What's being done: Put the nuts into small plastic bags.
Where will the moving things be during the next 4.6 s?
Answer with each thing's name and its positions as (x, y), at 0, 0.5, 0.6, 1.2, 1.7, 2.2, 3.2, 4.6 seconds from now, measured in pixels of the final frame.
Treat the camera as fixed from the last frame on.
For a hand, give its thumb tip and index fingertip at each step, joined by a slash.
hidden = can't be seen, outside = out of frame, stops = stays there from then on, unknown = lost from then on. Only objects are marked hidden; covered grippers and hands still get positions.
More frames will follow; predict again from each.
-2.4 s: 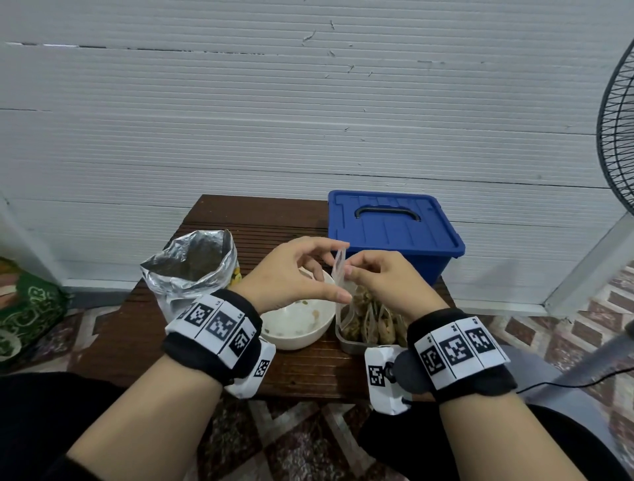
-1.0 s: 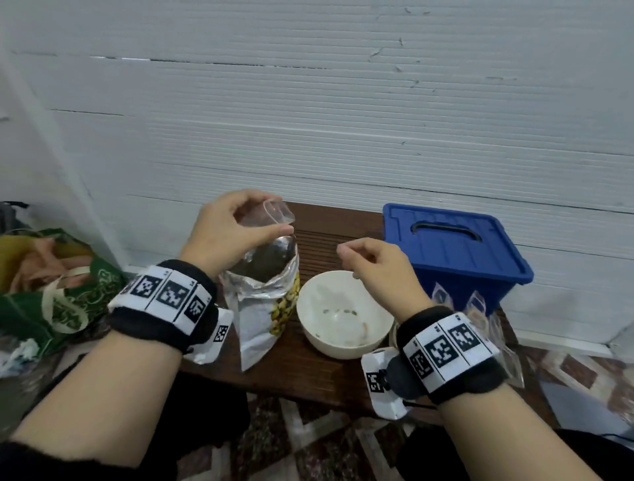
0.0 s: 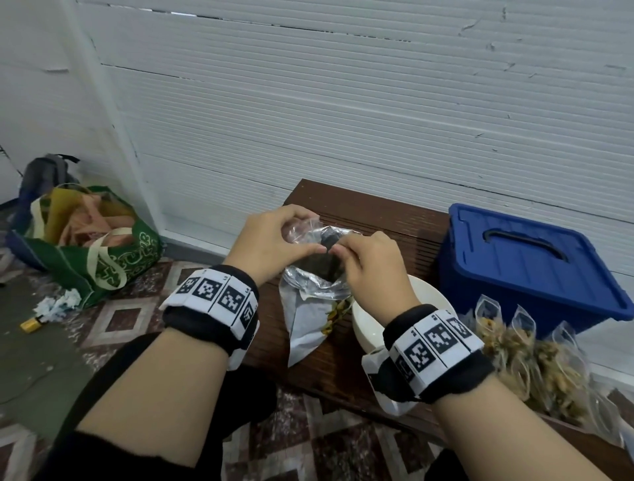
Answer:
small clear plastic bag: (300, 231) (294, 224) (289, 223) (308, 229) (283, 221) (286, 231) (285, 228) (287, 216)
metal spoon: (331, 243) (362, 247) (364, 244) (351, 207) (373, 195) (349, 250) (378, 235) (379, 200)
left hand: (327, 253)/(319, 220) (324, 245)/(314, 213) (320, 246)/(310, 212) (339, 253)/(328, 224) (313, 237)/(304, 220) (315, 257)/(309, 228) (312, 255)/(306, 221) (303, 209)/(299, 210)
right hand: (337, 248)/(334, 262) (415, 210)/(394, 230) (425, 207)/(404, 226) (406, 165)/(383, 183) (446, 152)/(424, 157) (355, 231)/(346, 237) (440, 203)/(415, 216) (452, 155)/(430, 161)

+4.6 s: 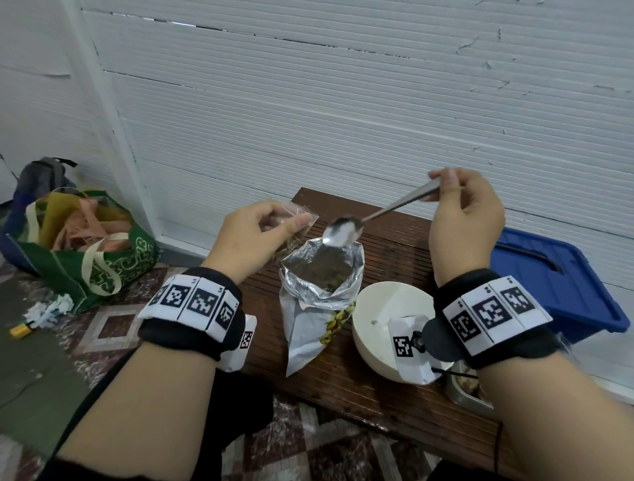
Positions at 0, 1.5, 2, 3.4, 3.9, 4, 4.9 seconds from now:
small clear plastic bag: (291, 226) (298, 241) (309, 243) (304, 221) (365, 255) (391, 265) (500, 368)
metal spoon: (381, 212) (387, 227) (364, 224) (353, 261) hidden hidden hidden
left hand: (308, 220)/(303, 220) (322, 264)/(316, 235) (339, 269)/(329, 234) (325, 222)/(315, 205) (389, 239)/(380, 218) (420, 255)/(409, 232) (508, 352)/(507, 343)
right hand: (453, 171)/(431, 176) (458, 188)/(434, 195) (429, 183)/(405, 193) (359, 243)/(361, 252) (408, 245)/(402, 251) (431, 253)/(424, 258) (631, 305)/(607, 299)

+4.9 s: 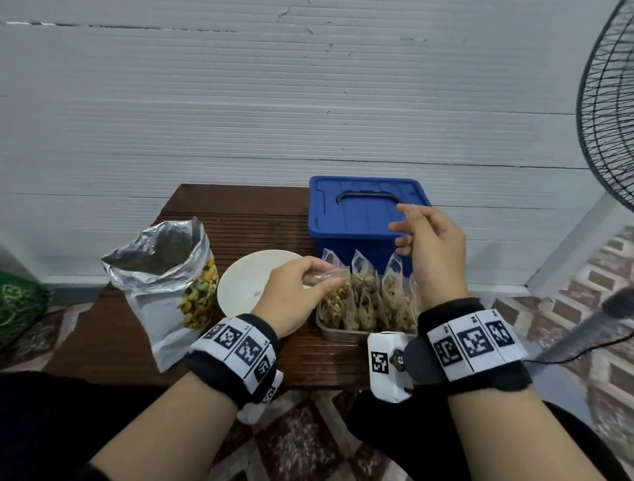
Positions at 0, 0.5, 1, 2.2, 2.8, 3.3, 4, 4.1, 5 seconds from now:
small clear plastic bag: hidden hidden hidden hidden (294, 232) (309, 231) (306, 253) (304, 254) (269, 237)
left hand: (342, 280)/(339, 273) (344, 295)/(334, 282) (340, 279)/(325, 265) (288, 286)/(286, 290) (289, 227)/(280, 215) (276, 219)/(282, 230) (334, 290)/(329, 226) (334, 287)/(325, 229) (297, 261)/(287, 224)
right hand: (410, 211)/(397, 211) (395, 217)/(385, 217) (372, 218)/(367, 224) (340, 233)/(333, 238) (304, 242)/(315, 244) (328, 236)/(325, 263) (315, 245)/(320, 267) (320, 235)/(321, 263) (313, 222)/(307, 240)

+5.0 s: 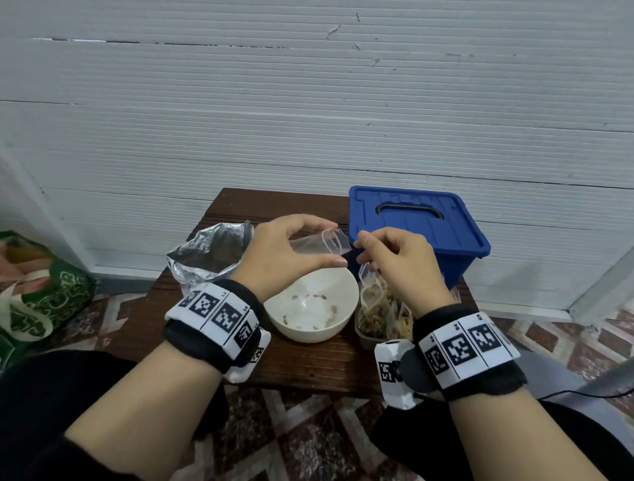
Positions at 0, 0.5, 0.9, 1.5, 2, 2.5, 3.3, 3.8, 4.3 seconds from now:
small clear plastic bag: (321, 243) (185, 201) (189, 224) (188, 226) (172, 215) (173, 232) (159, 218) (165, 227) (162, 229)
metal spoon: hidden hidden hidden (226, 241) (240, 243) (261, 207) (236, 164) (231, 244) (238, 251)
left hand: (347, 268)/(339, 232) (212, 219)/(199, 186) (214, 243)/(202, 217) (214, 238)/(203, 217) (202, 229)/(191, 201) (198, 250)/(198, 221) (181, 214)/(179, 207) (191, 228)/(191, 222) (189, 229)/(193, 221)
right hand: (363, 232)/(355, 249) (276, 229)/(275, 236) (237, 224)/(239, 224) (222, 245)/(221, 253) (285, 201)/(268, 219) (313, 168)/(291, 184) (289, 121)/(273, 121) (229, 234)/(227, 239) (260, 214)/(247, 226)

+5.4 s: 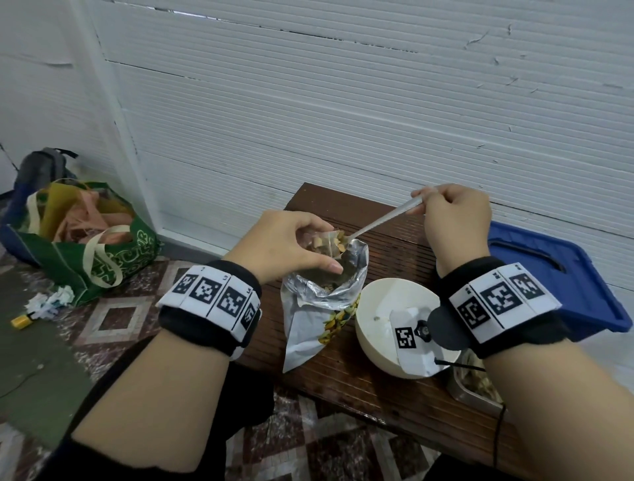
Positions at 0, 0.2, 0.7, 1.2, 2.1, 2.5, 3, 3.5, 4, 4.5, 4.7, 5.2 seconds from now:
small clear plastic bag: (323, 244) (320, 242) (298, 224) (299, 225) (297, 226) (307, 236) (315, 237) (300, 219) (302, 221) (317, 228) (331, 235) (435, 279)
metal spoon: (372, 225) (359, 218) (387, 216) (348, 257) (380, 246) (386, 223) (361, 214) (399, 185) (364, 252) (358, 259) hidden hidden
left hand: (345, 272)/(336, 234) (349, 266)/(340, 234) (319, 233)/(313, 224) (326, 238)/(321, 230) (325, 243)/(319, 226) (335, 263)/(329, 232) (344, 259)/(335, 231) (325, 220)/(314, 212) (323, 205)/(319, 195) (342, 207)/(334, 193) (347, 218)/(345, 201) (449, 270)/(446, 246)
right hand: (432, 191)/(409, 208) (410, 179)/(390, 184) (454, 174)/(436, 176) (343, 258)/(335, 261) (440, 219)/(419, 231) (454, 186)/(431, 203) (417, 169)/(398, 173) (480, 150)/(458, 149) (381, 223)/(374, 230) (361, 242)/(362, 247) (379, 235)/(375, 240) (489, 272)/(479, 269)

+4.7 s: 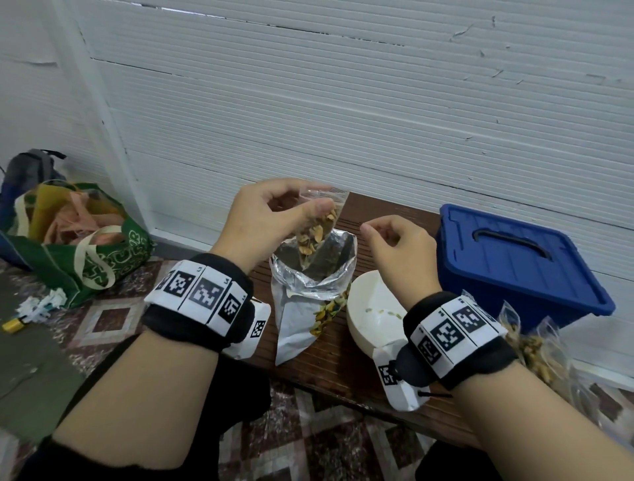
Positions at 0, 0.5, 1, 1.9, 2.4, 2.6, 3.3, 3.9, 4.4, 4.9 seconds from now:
small clear plastic bag: (317, 226) (421, 267) (517, 307) (527, 361) (530, 359) (530, 358) (527, 353) stops
small clear plastic bag: hidden hidden hidden hidden hidden hidden hidden hidden (487, 261) (488, 277)
left hand: (331, 208)/(330, 192) (433, 257)/(430, 234) (530, 294)/(519, 279) (541, 359)/(522, 337) (546, 368)/(524, 329) (543, 364)/(521, 326) (407, 349)/(393, 317) (396, 302)/(392, 300) (487, 268)/(486, 258) (466, 265)/(449, 241)
right hand: (366, 226)/(362, 231) (474, 259)/(464, 257) (583, 301)/(571, 296) (626, 326)/(609, 320) (605, 314)/(588, 310) (593, 311)/(577, 307) (586, 304)/(574, 302) (562, 291)/(554, 291) (524, 277)/(511, 281) (518, 287)/(514, 295)

